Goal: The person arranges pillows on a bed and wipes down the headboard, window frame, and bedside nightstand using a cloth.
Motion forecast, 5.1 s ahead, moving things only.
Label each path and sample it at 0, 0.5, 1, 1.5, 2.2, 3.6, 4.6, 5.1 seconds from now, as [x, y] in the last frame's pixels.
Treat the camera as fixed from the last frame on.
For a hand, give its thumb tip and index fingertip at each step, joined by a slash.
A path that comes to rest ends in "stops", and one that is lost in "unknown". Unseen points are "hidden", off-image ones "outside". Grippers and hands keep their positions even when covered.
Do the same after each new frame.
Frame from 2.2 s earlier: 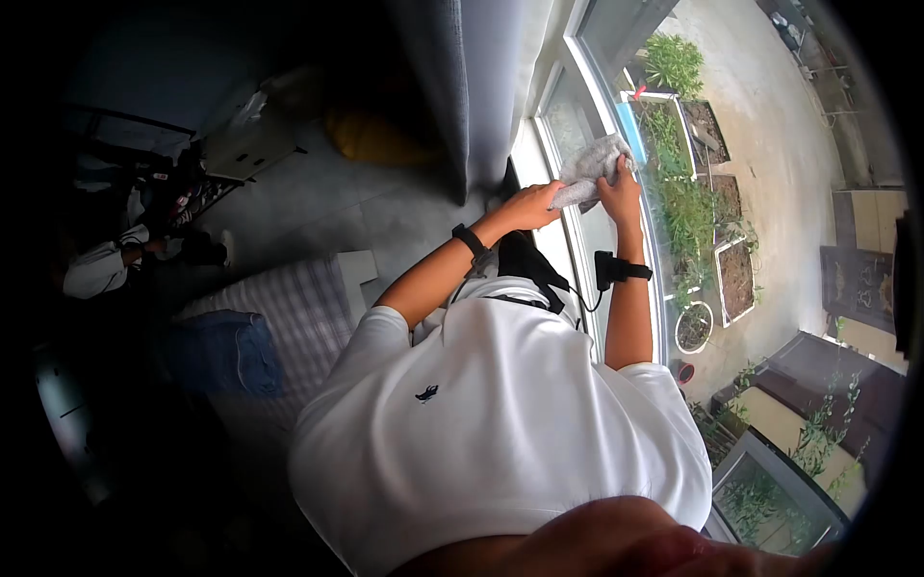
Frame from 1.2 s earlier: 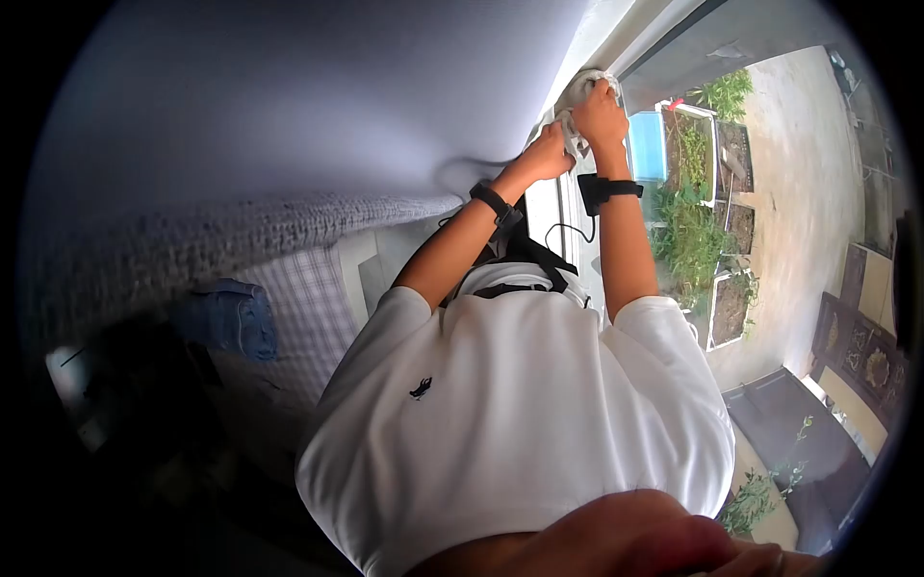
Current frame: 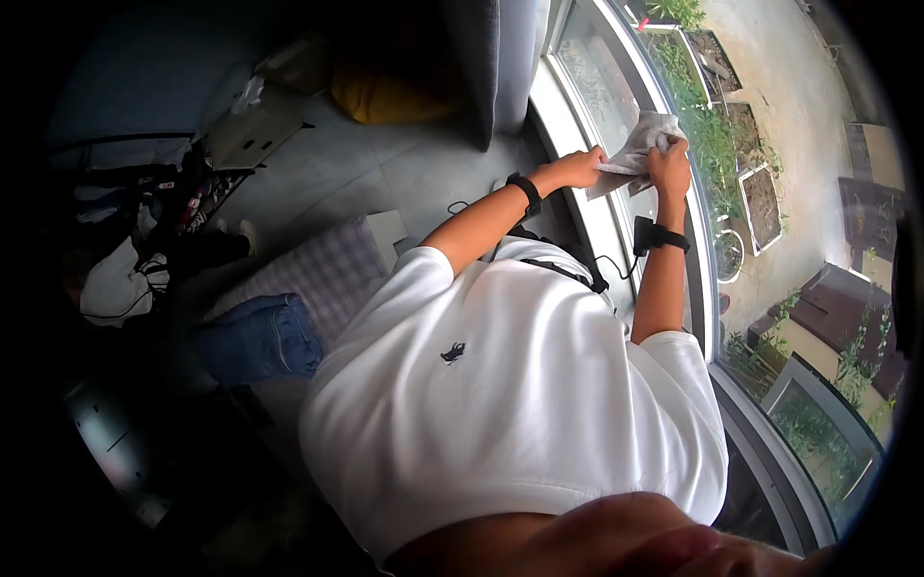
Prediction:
light grey cleaning cloth: [638, 147] [698, 303] [684, 366] [698, 359] [678, 330] [678, 181] [685, 215] [677, 406]
left hand: [595, 172]/[601, 160] [693, 298]/[711, 288] [686, 358]/[706, 358] [694, 348]/[710, 352] [688, 318]/[706, 306] [664, 171]/[676, 165] [677, 205]/[685, 186] [659, 401]/[672, 397]
right hand: [655, 146]/[674, 140] [697, 311]/[705, 306] [680, 370]/[688, 365] [664, 353]/[686, 346] [664, 343]/[664, 329] [669, 188]/[679, 188] [677, 220]/[683, 218] [655, 406]/[665, 407]

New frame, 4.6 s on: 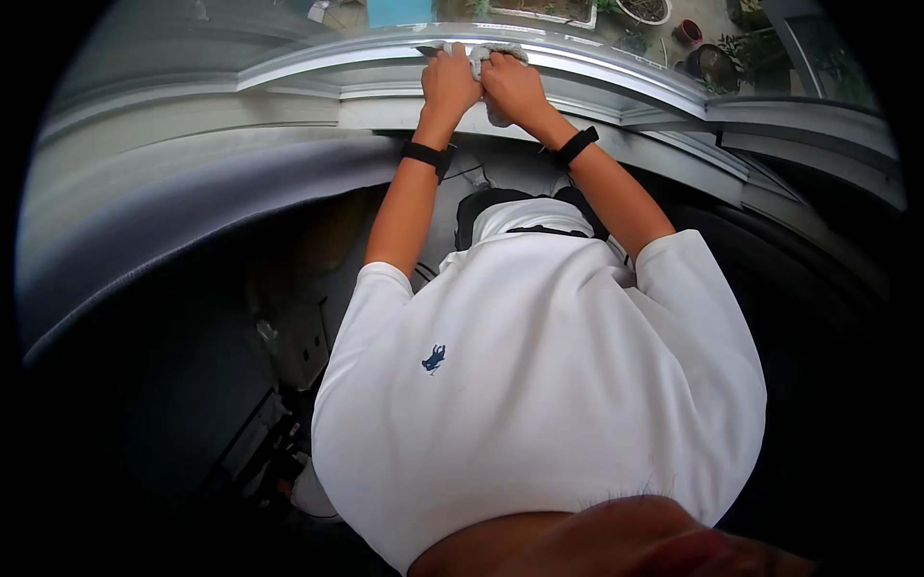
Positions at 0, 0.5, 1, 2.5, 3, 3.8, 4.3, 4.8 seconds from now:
light grey cleaning cloth: [489, 69] [724, 184] [743, 170] [747, 363] [740, 325] [729, 334] [748, 333] [749, 328]
left hand: [476, 75]/[457, 57] [700, 202]/[708, 184] [726, 210]/[738, 190] [770, 339]/[771, 333] [771, 314]/[778, 316] [778, 318]/[785, 320] stops
right hand: [488, 83]/[490, 74] [707, 206]/[717, 195] [727, 190]/[739, 178] [750, 369]/[744, 362] [747, 330]/[742, 327] [739, 340]/[734, 341] [754, 339]/[749, 342] [754, 335]/[750, 338]

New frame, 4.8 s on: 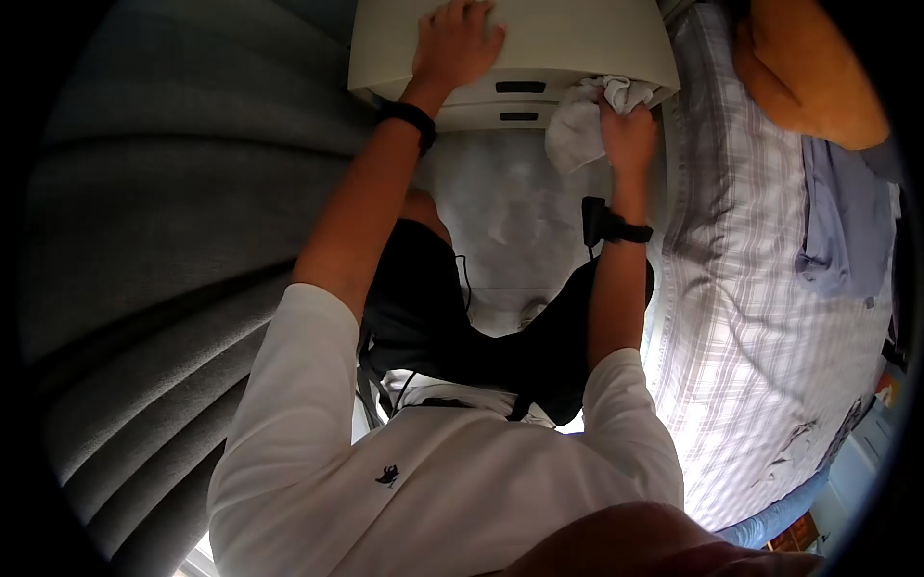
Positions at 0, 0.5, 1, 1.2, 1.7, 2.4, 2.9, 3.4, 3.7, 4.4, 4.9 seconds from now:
light grey cleaning cloth: [588, 118] [585, 115] [636, 104] [620, 73] [585, 134] [561, 118] [592, 116] [555, 119] [629, 149] [613, 105] [601, 106]
left hand: [498, 32]/[486, 4] [466, 20]/[449, 5] [499, 103]/[489, 110] [500, 89]/[512, 99] [515, 88]/[524, 98] [524, 99]/[533, 96] [529, 100]/[533, 102] [515, 84]/[534, 92] [507, 79]/[531, 92] [517, 81]/[544, 98] [498, 72]/[531, 98]
right hand: [600, 96]/[618, 99] [590, 96]/[606, 89] [640, 101]/[664, 85] [632, 88]/[646, 77] [598, 147]/[609, 137] [575, 122]/[571, 105] [607, 115]/[615, 106] [585, 113]/[589, 108] [644, 114]/[653, 110] [617, 117]/[624, 110] [614, 109]/[623, 103]

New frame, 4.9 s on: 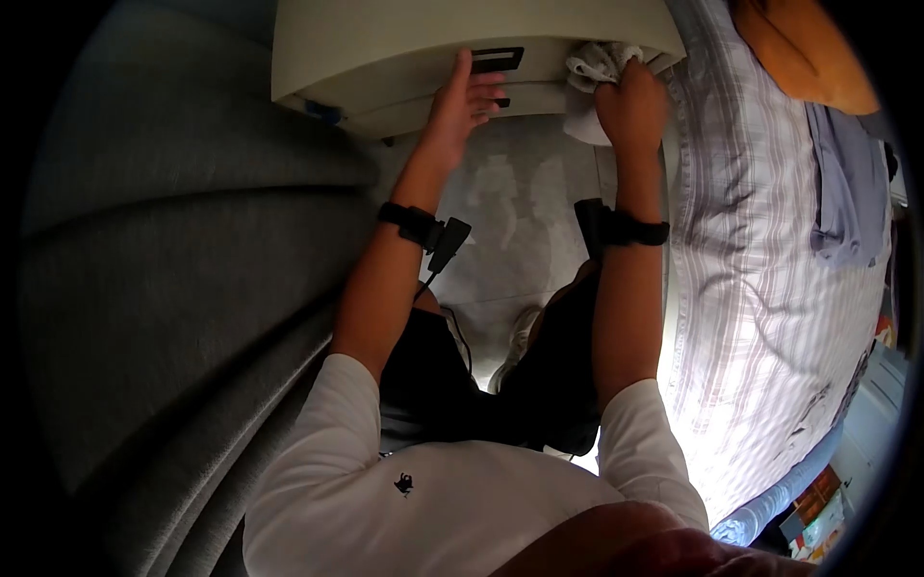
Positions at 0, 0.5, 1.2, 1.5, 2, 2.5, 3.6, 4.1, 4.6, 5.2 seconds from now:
light grey cleaning cloth: [591, 84] [579, 83] [553, 106] [504, 99] [473, 117] [375, 128] [480, 109] [555, 96] [513, 97] [363, 119]
left hand: [459, 53]/[502, 83] [473, 79]/[495, 81] [485, 101]/[494, 84] [513, 122]/[491, 88] [517, 124]/[506, 98] [423, 119]/[411, 119] [463, 102]/[446, 88] [483, 109]/[490, 98] [446, 90]/[486, 107] [341, 121]/[350, 107]
right hand: [607, 87]/[617, 79] [604, 91]/[601, 74] [565, 100]/[565, 91] [522, 117]/[524, 108] [510, 156]/[499, 124] [520, 112]/[514, 65] [507, 105]/[520, 88] [569, 60]/[579, 60] [522, 73]/[522, 62] [545, 85]/[554, 87]

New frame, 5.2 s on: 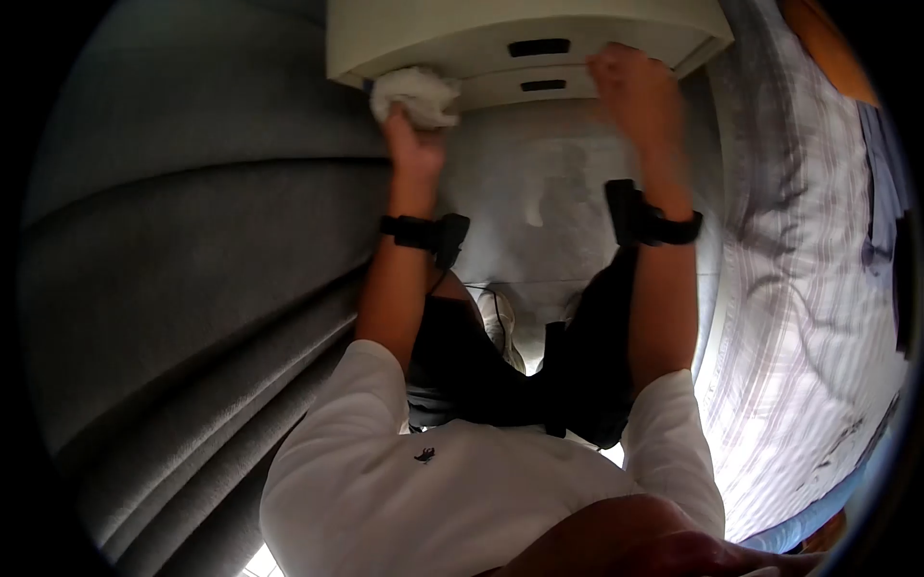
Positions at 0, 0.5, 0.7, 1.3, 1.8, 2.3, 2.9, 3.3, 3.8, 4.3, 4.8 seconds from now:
light grey cleaning cloth: [416, 95] [468, 87] [463, 80] [459, 84] [447, 75] [429, 75] [464, 85] [504, 87] [527, 72] [533, 76] [585, 108]
left hand: [394, 97]/[403, 84] [435, 87]/[436, 77] [432, 73]/[432, 56] [414, 81]/[440, 75] [421, 81]/[437, 75] [395, 63]/[411, 67] [446, 85]/[461, 81] [491, 86]/[487, 84] [517, 92]/[517, 85] [543, 97]/[539, 96] [533, 117]/[515, 100]
right hand: [590, 64]/[601, 66] [579, 77]/[589, 73] [516, 103]/[511, 69] [469, 125]/[454, 78] [479, 115]/[457, 70] [468, 110]/[445, 60] [492, 109]/[465, 72] [520, 102]/[510, 70] [542, 100]/[545, 73] [534, 83]/[543, 61] [607, 109]/[621, 92]

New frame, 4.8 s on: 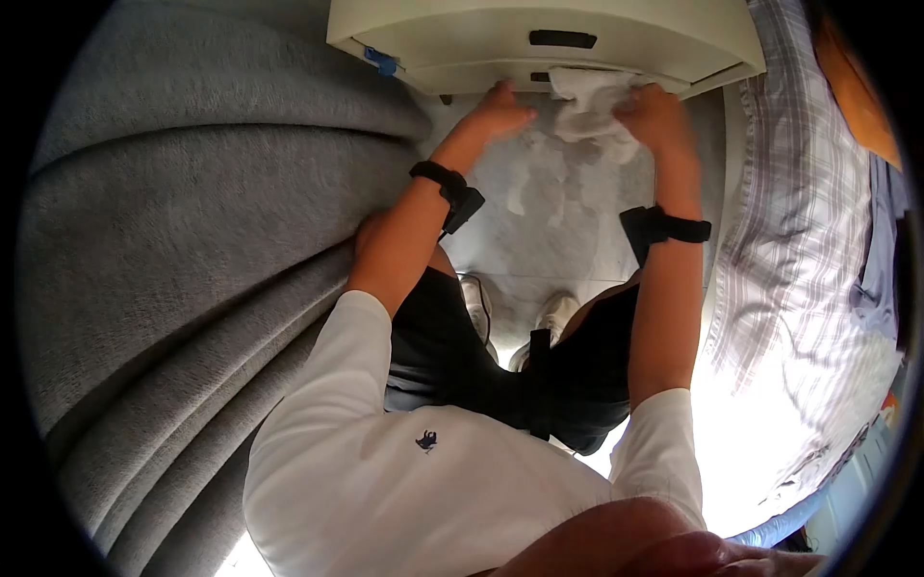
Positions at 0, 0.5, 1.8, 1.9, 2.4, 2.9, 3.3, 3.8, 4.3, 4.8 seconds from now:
light grey cleaning cloth: [593, 107] [649, 125] [641, 135] [638, 128] [573, 128] [578, 131] [620, 176] [598, 182] [611, 193] [625, 210]
lower nightstand drawer: [543, 78] [543, 78] [541, 96] [543, 99] [540, 105] [530, 93] [538, 99] [534, 112] [526, 122] [522, 132]
left hand: [537, 109]/[518, 88] [552, 80]/[554, 82] [543, 103]/[543, 116] [545, 108]/[547, 120] [551, 116]/[560, 126] [551, 113]/[552, 122] [552, 118]/[551, 128] [548, 141]/[552, 149] [548, 156]/[552, 168] [544, 180]/[550, 185]
right hand: [618, 112]/[634, 96] [668, 116]/[680, 110] [641, 132]/[647, 86] [631, 142]/[626, 95] [595, 128]/[580, 86] [609, 133]/[595, 98] [646, 164]/[642, 139] [623, 162]/[633, 163] [625, 174]/[629, 177] [639, 194]/[645, 199]

